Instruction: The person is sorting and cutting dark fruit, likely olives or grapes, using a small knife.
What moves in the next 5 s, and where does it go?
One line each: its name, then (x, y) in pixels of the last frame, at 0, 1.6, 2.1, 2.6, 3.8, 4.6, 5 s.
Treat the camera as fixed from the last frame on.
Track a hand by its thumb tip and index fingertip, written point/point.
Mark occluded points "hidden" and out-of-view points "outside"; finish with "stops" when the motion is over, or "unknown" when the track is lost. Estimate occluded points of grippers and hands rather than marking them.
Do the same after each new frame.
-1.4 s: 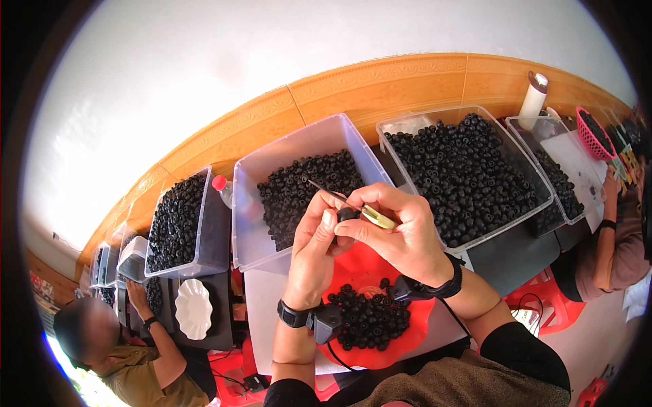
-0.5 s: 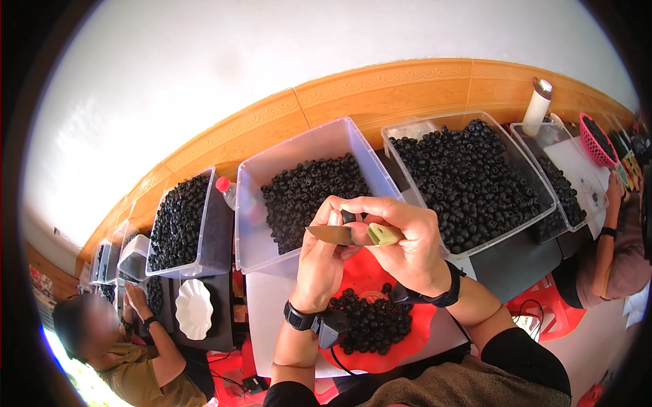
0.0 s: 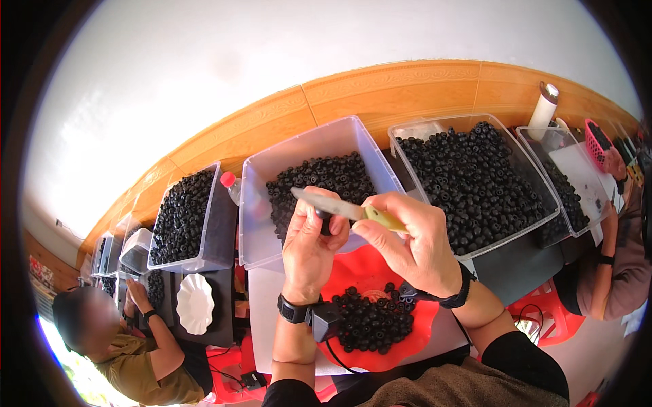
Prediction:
small knife with yellow-green handle: (351, 211) (405, 263) (419, 270) (432, 276) (380, 218) (469, 275) (459, 277)
black olive-like bead: (324, 213) (378, 232) hidden hidden (262, 193) (188, 227) (185, 223)
left hand: (310, 206)/(331, 208) (345, 211)/(375, 221) unknown
right hand: (358, 228)/(374, 213) (396, 222)/(366, 243) unknown

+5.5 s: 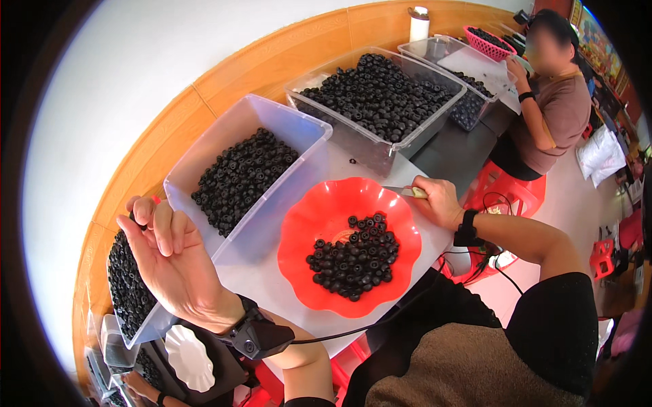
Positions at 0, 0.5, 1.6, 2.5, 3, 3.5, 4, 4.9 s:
small knife with yellow-green handle: (407, 191) (405, 191) (394, 163) (433, 41) (442, 169) (268, 116) (264, 163) (265, 156)
black olive-like bead: (138, 219) (200, 190) (232, 152) (235, 147) (239, 150) (229, 151) stops
left hand: (120, 220)/(131, 209) (176, 181)/(192, 182) (222, 160)/(229, 142) (225, 158)/(229, 141) (228, 158)/(232, 138) (212, 162)/(220, 141) (215, 167)/(217, 148) (221, 167)/(222, 148)
right hand: (413, 194)/(417, 191) (414, 196)/(417, 191) (401, 177)/(400, 161) (453, 42)/(418, 69) (463, 159)/(438, 194) (273, 128)/(254, 133) (273, 177)/(273, 146) (277, 168)/(275, 140)

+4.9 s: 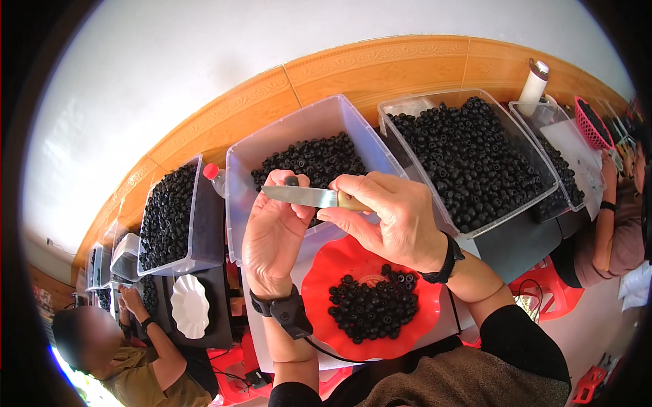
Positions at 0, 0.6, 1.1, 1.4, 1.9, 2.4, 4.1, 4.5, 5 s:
small knife with yellow-green handle: (326, 198) (323, 199) (336, 168) (331, 185) (342, 172) (325, 200) (337, 185) (341, 182) (353, 168)
black olive-like bead: (291, 182) (294, 185) (322, 194) (332, 195) (324, 195) (304, 185) (318, 200) (302, 183) (280, 159)
left hand: (278, 193)/(287, 168) (286, 195)/(290, 178) (308, 194)/(319, 177) (320, 190)/(325, 172) (311, 193)/(318, 173) (288, 196)/(295, 180) (304, 197)/(308, 187) (324, 207)/(324, 173) (264, 183)/(255, 162)
right hand: (335, 213)/(342, 187) (332, 212)/(336, 185) (346, 181)/(340, 177) (333, 200)/(332, 187) (341, 193)/(344, 190) (330, 215)/(345, 192) (334, 200)/(345, 189) (337, 208)/(332, 201) (345, 198)/(345, 177)

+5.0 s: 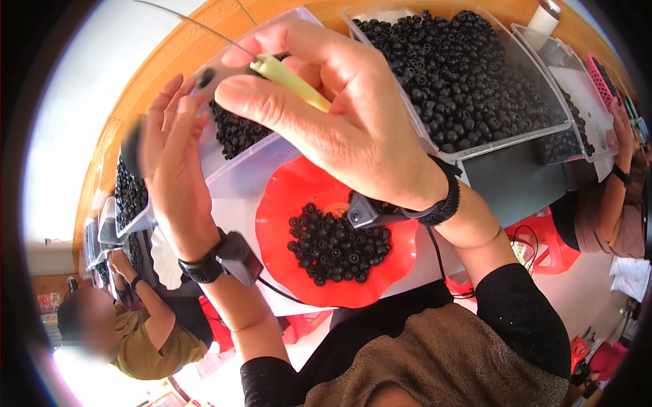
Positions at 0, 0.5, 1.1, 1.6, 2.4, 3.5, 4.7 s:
small knife with yellow-green handle: (253, 58) (266, 58) (298, 33) (295, 39) hidden (272, 116) (266, 129)
left hand: (185, 107)/(180, 88) (335, 252)/(326, 207) (346, 235)/(341, 206) (341, 224)/(333, 210) (334, 204)/(326, 211) (207, 89)/(233, 101) (231, 102)/(251, 102)
right hand: (233, 98)/(254, 74) (239, 89)/(257, 77) (270, 91)/(253, 56) (268, 97)/(254, 63) unknown

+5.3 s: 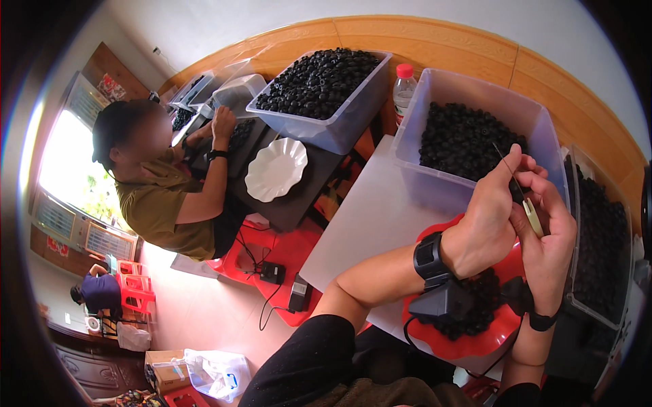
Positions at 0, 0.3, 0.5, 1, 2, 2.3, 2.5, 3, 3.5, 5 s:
small knife with yellow-green handle: (524, 194) (525, 195) (527, 194) (575, 190) (601, 191) (597, 192) (601, 204) (581, 188) (555, 176) (547, 172)
black olive-like bead: hidden (514, 192) (513, 193) (554, 189) (578, 188) (572, 186) (576, 192) (555, 173) (536, 147) (530, 147)
handful of black olive-like beads: (515, 190) (517, 191) (518, 192) (521, 194) (537, 213) (529, 215) (536, 216) (519, 204) (508, 189) (501, 187)
left hand: (511, 147)/(527, 166) (509, 143)/(529, 166) (506, 140)/(527, 162) (528, 147)/(538, 168) (569, 178)/(581, 193) (564, 179)/(577, 196) (562, 179)/(567, 197) (543, 162)/(555, 180) (526, 148)/(538, 147) (523, 149)/(532, 145)
right hand: (511, 203)/(522, 180) (516, 204)/(523, 188) (520, 204)/(527, 189) (551, 194)/(556, 177) (576, 196)/(578, 176) (570, 195)/(573, 177) (569, 198)/(578, 184) (558, 191)/(575, 191) (552, 192)/(564, 174) (543, 189)/(555, 179)

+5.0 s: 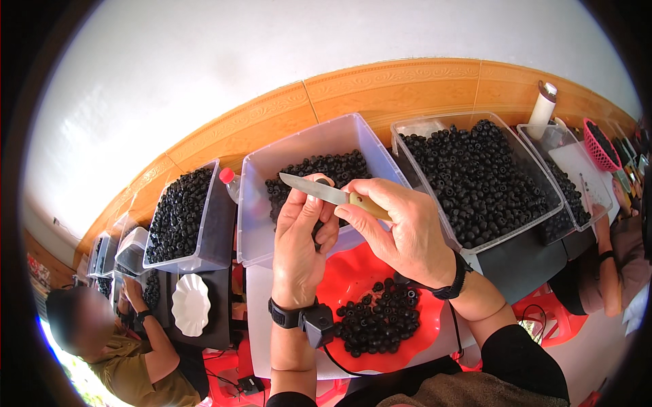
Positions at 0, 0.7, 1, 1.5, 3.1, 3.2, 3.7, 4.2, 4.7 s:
small knife with yellow-green handle: (340, 196) (340, 193) (339, 197) (339, 196) (348, 198) (349, 199) (362, 177) (333, 217) (325, 218)
handful of black olive-like beads: (317, 234) (320, 232) (318, 233) (318, 232) (322, 247) (323, 248) (298, 227) (325, 240) (328, 242)
left hand: (315, 192)/(324, 180) (318, 187)/(331, 181) (316, 190)/(327, 180) (315, 188)/(327, 182) (325, 202)/(332, 211) (324, 205)/(331, 213) (288, 182)/(307, 171) (301, 181)/(343, 178) (321, 187)/(342, 178)
right hand: (344, 213)/(355, 192) (345, 206)/(355, 192) (344, 210)/(355, 194) (344, 209)/(355, 193) (345, 206)/(353, 199) (345, 209)/(358, 208) (350, 191)/(359, 193) (337, 228)/(340, 211) (336, 218)/(341, 202)

